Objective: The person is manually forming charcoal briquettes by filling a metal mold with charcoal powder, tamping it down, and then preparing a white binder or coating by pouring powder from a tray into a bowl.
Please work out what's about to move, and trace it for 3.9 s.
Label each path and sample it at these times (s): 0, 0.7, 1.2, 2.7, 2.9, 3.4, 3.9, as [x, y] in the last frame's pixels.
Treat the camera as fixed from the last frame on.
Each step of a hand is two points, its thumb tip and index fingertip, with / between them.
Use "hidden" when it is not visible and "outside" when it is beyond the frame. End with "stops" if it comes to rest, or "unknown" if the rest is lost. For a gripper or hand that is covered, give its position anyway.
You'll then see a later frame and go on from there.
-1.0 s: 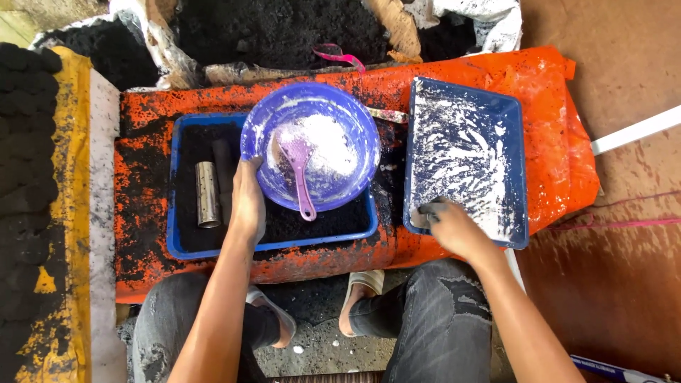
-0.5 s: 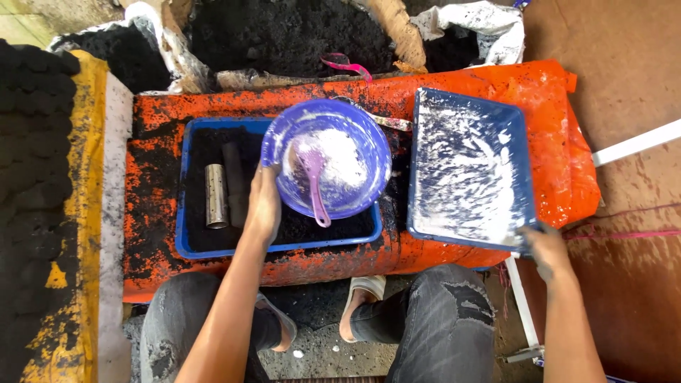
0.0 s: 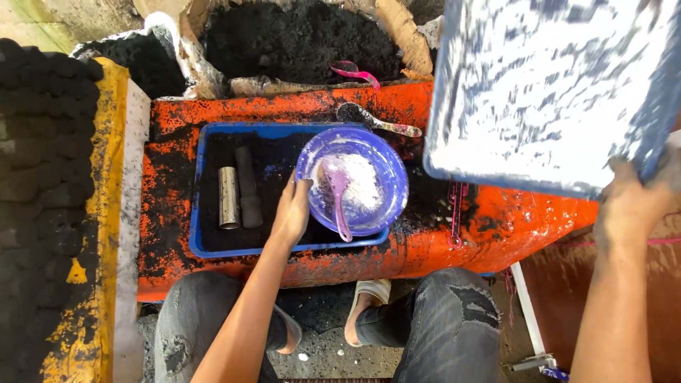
purple plastic bowl: [352, 181] [355, 179] [360, 182] [348, 167] [352, 167] [349, 168] [350, 175]
dark blue tray with white powder: [553, 80] [463, 58] [480, 60] [508, 47] [452, 49] [459, 41] [419, 80]
pink plastic scoop: [339, 199] [341, 196] [341, 199] [320, 185] [322, 182] [320, 186] [327, 193]
left hand: [305, 170]/[303, 163] [305, 176]/[318, 175] [309, 177]/[320, 177] [293, 172]/[310, 172] [299, 167]/[302, 161] [293, 170]/[294, 161] [298, 171]/[303, 160]
right hand: [614, 158]/[648, 130] [576, 130]/[582, 151] [571, 156]/[578, 168] [607, 137]/[639, 143] [564, 147]/[585, 147] [580, 141]/[604, 145] [545, 155]/[547, 159]

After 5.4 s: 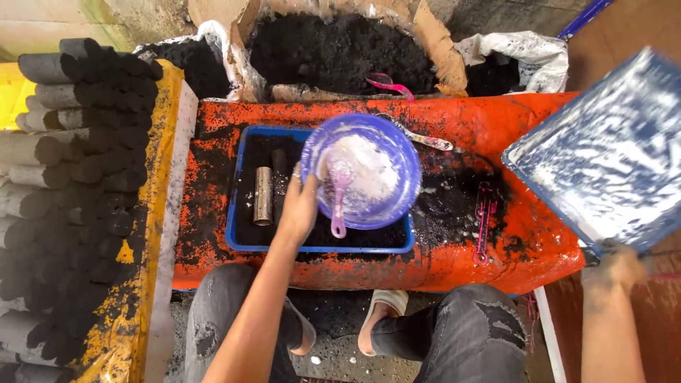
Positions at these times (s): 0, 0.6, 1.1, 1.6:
purple plastic bowl: [361, 171] [353, 172] [367, 191] [362, 182]
dark blue tray with white powder: [609, 154] [574, 175] stops
pink plastic scoop: [339, 195] [335, 202] [349, 217] [352, 213]
left hand: [316, 164]/[317, 158] [316, 180]/[304, 167] [328, 197]/[313, 182] [324, 191]/[310, 176]
right hand: [604, 243]/[630, 244] [502, 201]/[511, 191] [384, 222]/[378, 195] [370, 207]/[377, 190]

